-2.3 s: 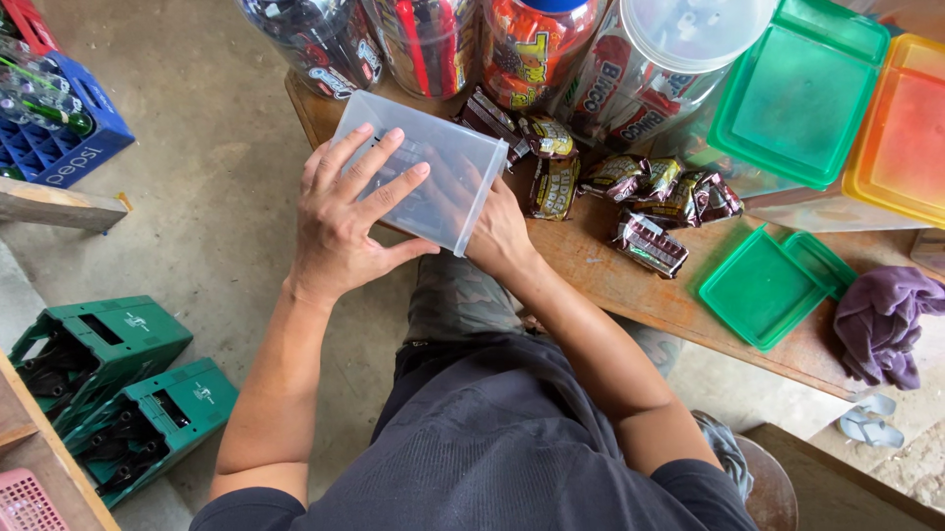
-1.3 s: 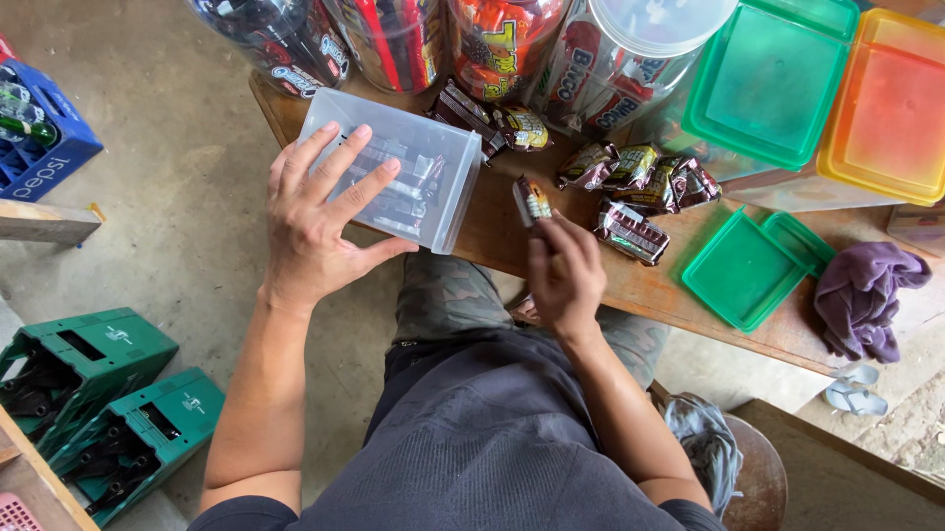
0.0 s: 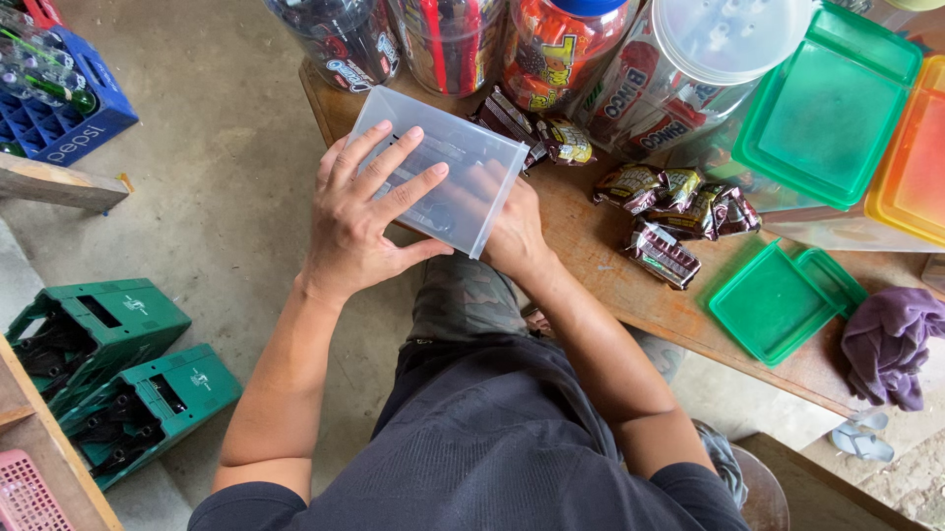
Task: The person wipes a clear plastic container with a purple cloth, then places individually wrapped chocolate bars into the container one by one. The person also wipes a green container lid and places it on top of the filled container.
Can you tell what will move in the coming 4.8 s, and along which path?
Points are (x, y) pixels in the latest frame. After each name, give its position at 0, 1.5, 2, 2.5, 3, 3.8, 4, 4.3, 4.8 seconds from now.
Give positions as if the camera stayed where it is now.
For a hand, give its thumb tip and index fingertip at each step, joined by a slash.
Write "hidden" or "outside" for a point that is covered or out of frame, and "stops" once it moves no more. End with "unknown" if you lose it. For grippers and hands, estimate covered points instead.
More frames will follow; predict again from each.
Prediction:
brown wrapped chocolate bar: (564, 142) (574, 155) (600, 281) (593, 291) (603, 289) (415, 199) hidden hidden hidden
brown wrapped chocolate bar: (508, 122) (508, 122) (508, 122) (508, 122) (508, 122) (508, 122) (508, 122) (506, 121) (549, 202)
left hand: (455, 248)/(445, 171) (456, 253)/(434, 154) (557, 337)/(525, 281) (543, 269)/(543, 277) (554, 304)/(548, 276) (383, 216)/(388, 156) (389, 209)/(388, 153) (401, 195)/(391, 151) (396, 194)/(389, 149)
right hand: (449, 219)/(436, 184) (590, 195)/(614, 161) (662, 289)/(673, 264) (659, 304)/(656, 295) (667, 308)/(666, 311) (451, 208)/(461, 201) (479, 198)/(496, 172) (519, 162)/(541, 125) (553, 231)/(573, 202)

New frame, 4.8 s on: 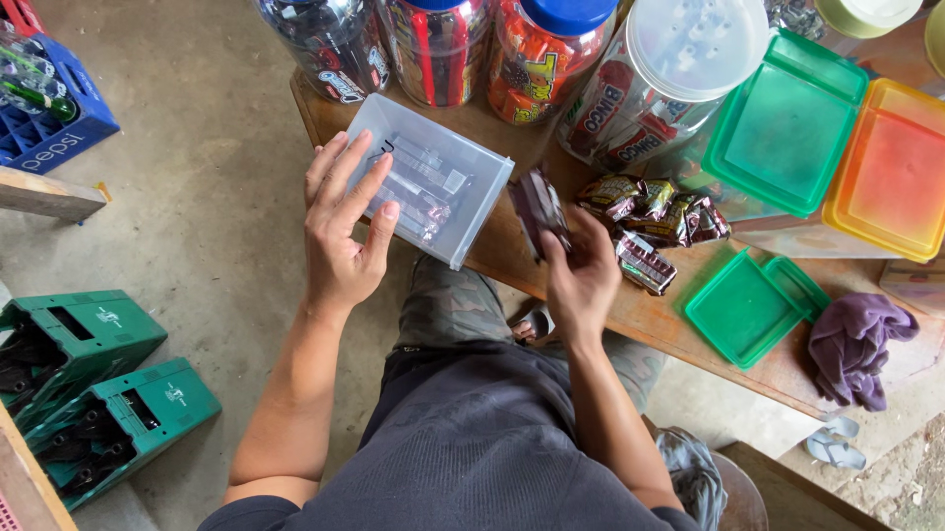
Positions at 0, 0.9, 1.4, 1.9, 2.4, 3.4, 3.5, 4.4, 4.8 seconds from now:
clear plastic container: (424, 178) (424, 179) (421, 178) (425, 177) (429, 175) (462, 170) stops
brown wrapped chocolate bar: (608, 195) (608, 195) (608, 195) (608, 195) (608, 195) (601, 292) (601, 306) (582, 306) (588, 315)
left hand: (395, 201)/(389, 157) (394, 206)/(388, 159) (393, 203)/(387, 156) (396, 207)/(390, 157) (432, 242)/(399, 162) (579, 325)/(555, 266) (582, 302)/(584, 290) (566, 282)/(562, 286) (561, 296)/(560, 285)
right hand: (544, 239)/(563, 213) (450, 215)/(442, 170) (410, 217)/(395, 153) (401, 223)/(379, 172) (503, 234)/(484, 208) (650, 309)/(676, 288) (636, 321)/(660, 301) (644, 322)/(644, 316) (644, 319)/(649, 330)

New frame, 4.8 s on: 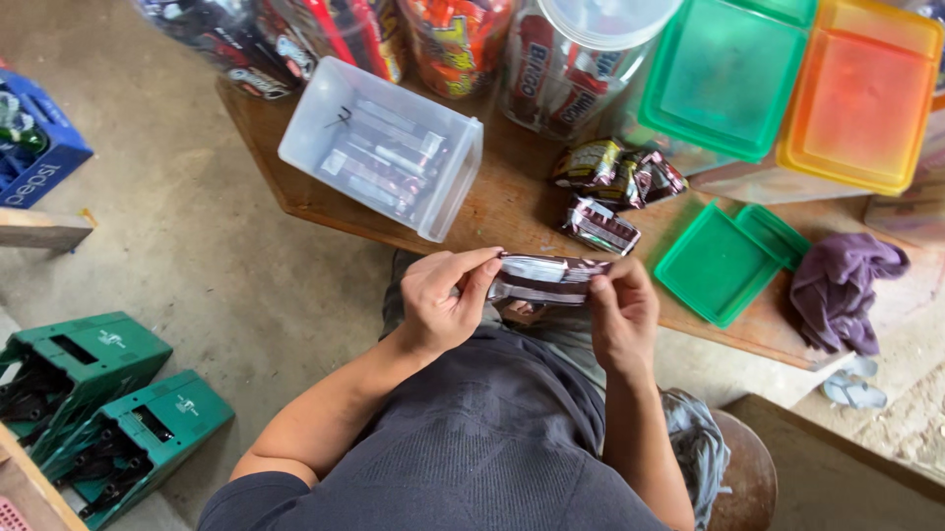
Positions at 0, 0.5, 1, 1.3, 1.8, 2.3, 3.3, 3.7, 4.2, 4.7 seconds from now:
brown wrapped chocolate bar: (548, 279) (415, 177) (374, 175) hidden hidden hidden hidden hidden hidden hidden
brown wrapped chocolate bar: (588, 162) (588, 162) (588, 162) (588, 162) (588, 162) (555, 171) (548, 256) (543, 261) (535, 267) (493, 224)
left hand: (492, 262)/(490, 251) (302, 160)/(331, 129) (312, 170)/(334, 142) (312, 166)/(332, 142) (429, 251)/(428, 215) (531, 218)/(533, 164) (499, 244)/(512, 233) (490, 238)/(488, 244) (481, 256)/(477, 245) (483, 292)/(483, 251)
right hand: (597, 275)/(604, 286) (460, 176)/(462, 188) (395, 181)/(413, 199) (451, 194)/(467, 193) (578, 187)/(575, 166) (563, 204)/(563, 160) (608, 255)/(604, 243) (613, 263)/(610, 265) (597, 258)/(601, 261) (517, 233)/(546, 193)

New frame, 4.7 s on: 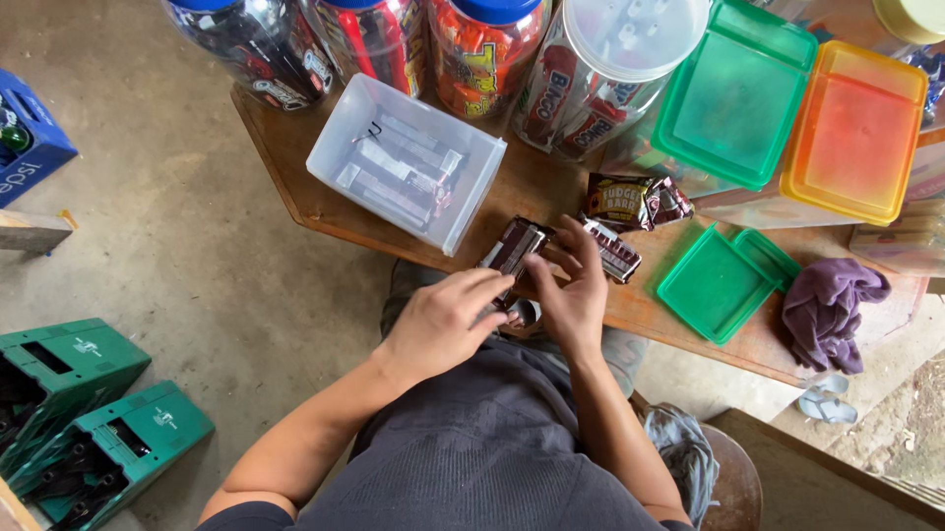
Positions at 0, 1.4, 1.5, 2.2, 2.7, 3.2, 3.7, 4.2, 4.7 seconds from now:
brown wrapped chocolate bar: (515, 252) (477, 179) (445, 164) (415, 144) hidden hidden hidden hidden hidden
brown wrapped chocolate bar: (610, 248) (610, 248) (610, 248) (610, 248) (610, 248) (589, 259) (566, 276) stops
left hand: (505, 318)/(508, 279) (400, 210)/(379, 173) (401, 212)/(374, 171) (403, 209)/(386, 172) (402, 209)/(392, 177) (468, 315)/(464, 298) (529, 271)/(544, 249) (520, 275)/(520, 262) (510, 264)/(506, 262)
right hand: (534, 260)/(564, 222) (476, 193)/(484, 181) (460, 175)/(456, 177) (441, 199)/(465, 166) (465, 211)/(475, 180) (593, 287)/(611, 252) (605, 305)/(621, 268) (614, 294)/(613, 290) (639, 296)/(628, 289)

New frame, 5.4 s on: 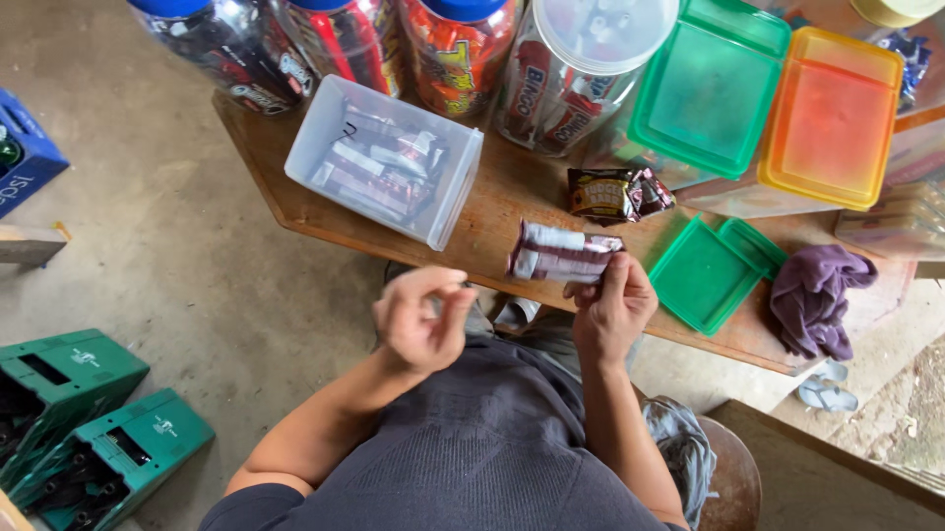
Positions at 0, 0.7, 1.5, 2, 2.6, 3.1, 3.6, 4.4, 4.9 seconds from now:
brown wrapped chocolate bar: (564, 254) (371, 180) hidden hidden hidden hidden hidden hidden hidden
brown wrapped chocolate bar: (598, 193) (598, 193) (598, 193) (529, 253) (536, 269) (542, 272) (543, 295) (471, 171) (438, 164)
left hand: (467, 283)/(450, 269) (316, 185)/(317, 140) (355, 193)/(323, 149) (517, 232)/(525, 226) (505, 242)/(527, 230) (506, 250)/(512, 255) (556, 314)/(556, 273) (375, 196)/(318, 143) (387, 202)/(353, 160)
right hand: (621, 259)/(595, 266) (396, 193)/(400, 208) (594, 203)/(633, 173) (573, 293)/(565, 274) (584, 280)/(584, 274) (596, 274)/(606, 276) (585, 296)/(594, 269) (463, 159)/(458, 142) (418, 138)/(425, 142)

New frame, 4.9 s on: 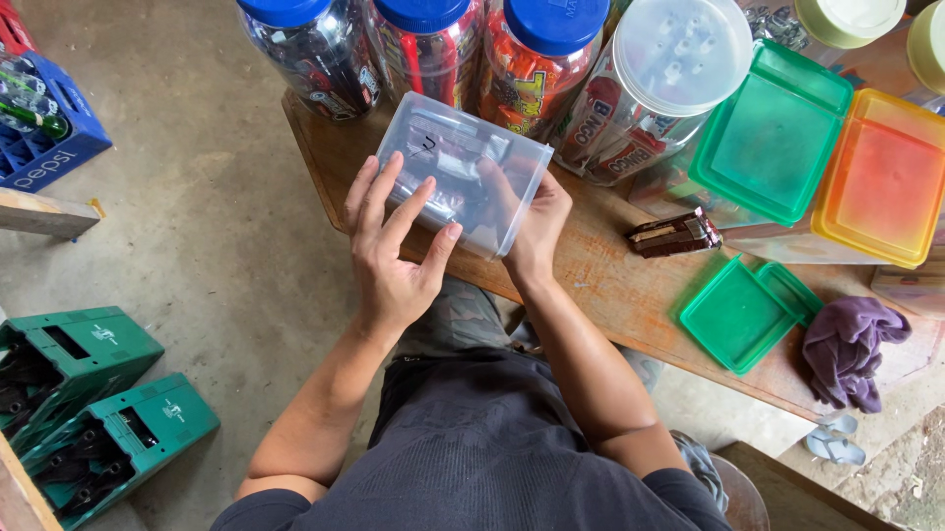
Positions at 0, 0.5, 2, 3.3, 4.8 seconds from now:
brown wrapped chocolate bar: (495, 189) (540, 198) hidden hidden hidden
brown wrapped chocolate bar: (673, 235) (673, 235) (652, 260) (612, 309) hidden
left hand: (456, 225)/(431, 182) (455, 228)/(430, 182) (507, 311)/(501, 273) (566, 311)/(523, 328) (439, 209)/(405, 155)
right hand: (488, 165)/(492, 169) (544, 209)/(551, 217) (669, 266)/(714, 253) (670, 305)/(664, 313) (497, 156)/(493, 165)

